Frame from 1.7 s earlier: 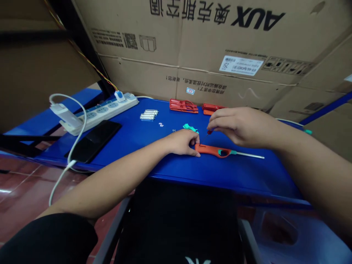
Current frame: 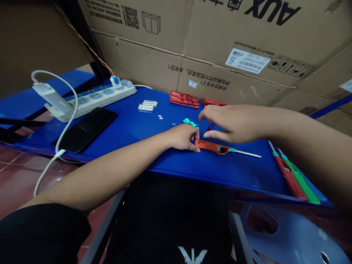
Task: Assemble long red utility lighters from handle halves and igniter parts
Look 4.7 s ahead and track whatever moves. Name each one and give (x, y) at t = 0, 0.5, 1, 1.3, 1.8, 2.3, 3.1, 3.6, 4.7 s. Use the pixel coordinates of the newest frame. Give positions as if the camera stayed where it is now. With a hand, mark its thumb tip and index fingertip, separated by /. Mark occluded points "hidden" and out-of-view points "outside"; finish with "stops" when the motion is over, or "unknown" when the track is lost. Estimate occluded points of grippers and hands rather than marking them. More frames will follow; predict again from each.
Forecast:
right hand: (205, 132)/(200, 123) (218, 132)/(209, 131) (209, 131)/(204, 124) (201, 125)/(210, 124) (202, 125)/(206, 118) (210, 130)/(207, 125) (208, 131)/(204, 128) (206, 132)/(207, 131) (204, 130)/(213, 128)

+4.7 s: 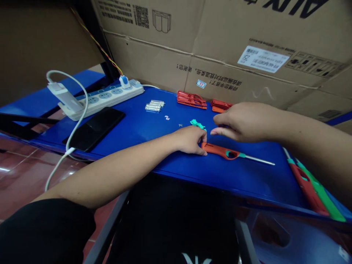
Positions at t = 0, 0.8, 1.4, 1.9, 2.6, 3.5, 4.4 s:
assembled orange-red utility lighter: (231, 154) (238, 127) (212, 125) (210, 108) (199, 116) (290, 173) hidden
left hand: (206, 155)/(203, 144) (222, 130)/(213, 138) (212, 108)/(201, 124) (204, 101)/(196, 125) (203, 110)/(195, 127) (213, 113)/(201, 130) (197, 82)/(191, 92)
right hand: (213, 133)/(223, 131) outside/(349, 88) (211, 128)/(207, 131) (208, 120)/(202, 114) (203, 129)/(199, 120) (293, 182)/(294, 170) (280, 137)/(279, 135)

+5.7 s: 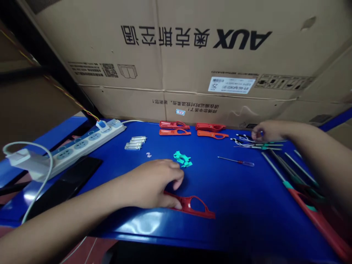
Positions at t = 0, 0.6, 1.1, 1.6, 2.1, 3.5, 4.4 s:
red lighter handle half: (187, 205) (191, 200) (187, 197) (182, 198) (182, 198) (182, 198) (184, 203)
igniter assembly with metal tube and wires: (265, 142) (270, 141) (234, 182) (233, 179) (232, 177) (219, 186) (207, 189)
left hand: (180, 206)/(178, 189) (181, 210)/(188, 187) (178, 207)/(178, 188) (178, 174)/(176, 169) (201, 172)/(203, 169) (189, 186)/(196, 177) (186, 193)/(190, 179)
right hand: (254, 134)/(255, 133) (267, 140)/(265, 140) (243, 186)/(240, 186) (231, 174)/(225, 167) (234, 181)/(230, 180) (222, 190)/(219, 186) (198, 192)/(196, 189)

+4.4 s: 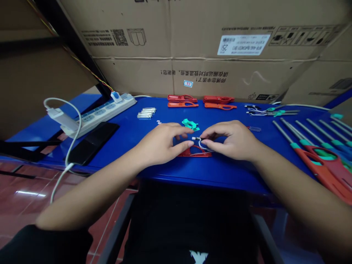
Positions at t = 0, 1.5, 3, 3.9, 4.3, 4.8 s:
igniter assembly with metal tube and wires: (212, 140) (203, 149) (219, 157) (215, 155) (215, 153) (213, 151)
left hand: (193, 143)/(196, 135) (182, 153)/(189, 149) (189, 155)/(196, 153) (204, 157)/(205, 158) (184, 147)/(189, 142) (185, 152)/(192, 151)
right hand: (204, 143)/(202, 142) (194, 148)/(194, 151) (219, 160)/(213, 161) (215, 157)/(205, 158) (213, 155)/(204, 153) (213, 152)/(204, 152)

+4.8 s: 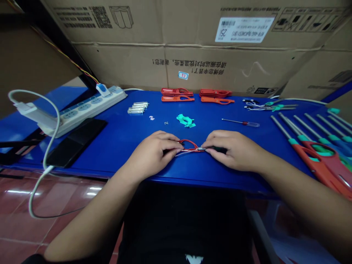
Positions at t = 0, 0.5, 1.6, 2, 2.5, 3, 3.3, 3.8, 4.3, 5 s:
red lighter handle half: (183, 146) (184, 146) (185, 160) (183, 160) (183, 160) (183, 160) (184, 158) (186, 160) stops
igniter assembly with metal tube and wires: (210, 149) (210, 148) (208, 165) (205, 165) (205, 164) stops
left hand: (180, 151)/(187, 149) (182, 151)/(187, 148) (182, 167)/(189, 167) (187, 165)/(187, 167) (185, 168)/(189, 166) (188, 165)/(189, 168) (189, 164)/(192, 165) (191, 173)/(189, 171) (187, 165)/(190, 164) (187, 164)/(189, 167)
right hand: (209, 151)/(200, 150) (207, 149)/(203, 150) (202, 170)/(195, 169) (197, 167)/(193, 169) (197, 163)/(197, 168) (197, 163)/(197, 167) (196, 162)/(195, 165) (201, 168)/(197, 164) (199, 165)/(196, 168) (199, 166)/(194, 166)

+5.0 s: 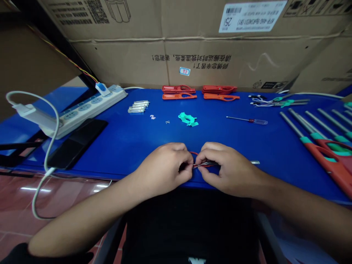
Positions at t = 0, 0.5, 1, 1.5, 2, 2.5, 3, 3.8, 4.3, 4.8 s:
red lighter handle half: (190, 160) (188, 160) (186, 160) (187, 160) (187, 160) (185, 159) (183, 159) (180, 160) stops
igniter assembly with metal tube and wires: (210, 164) (211, 166) (210, 167) (210, 166) (210, 164) (210, 166) (209, 167) (206, 167) (202, 169) (205, 165)
left hand: (190, 166)/(192, 168) (186, 174)/(192, 169) (183, 170)/(186, 166) (187, 169)/(187, 169) (188, 165)/(191, 164) (177, 167)/(190, 167) (169, 168)/(185, 166) (173, 165)/(184, 160) (172, 166)/(184, 158) (171, 168)/(187, 162)
right hand: (203, 167)/(198, 167) (202, 168)/(197, 172) (202, 169)/(198, 172) (201, 168)/(198, 171) (203, 168)/(198, 165) (202, 167)/(195, 169) (202, 168)/(195, 172) (196, 167)/(186, 168) (189, 171)/(177, 168) (202, 169)/(193, 164)

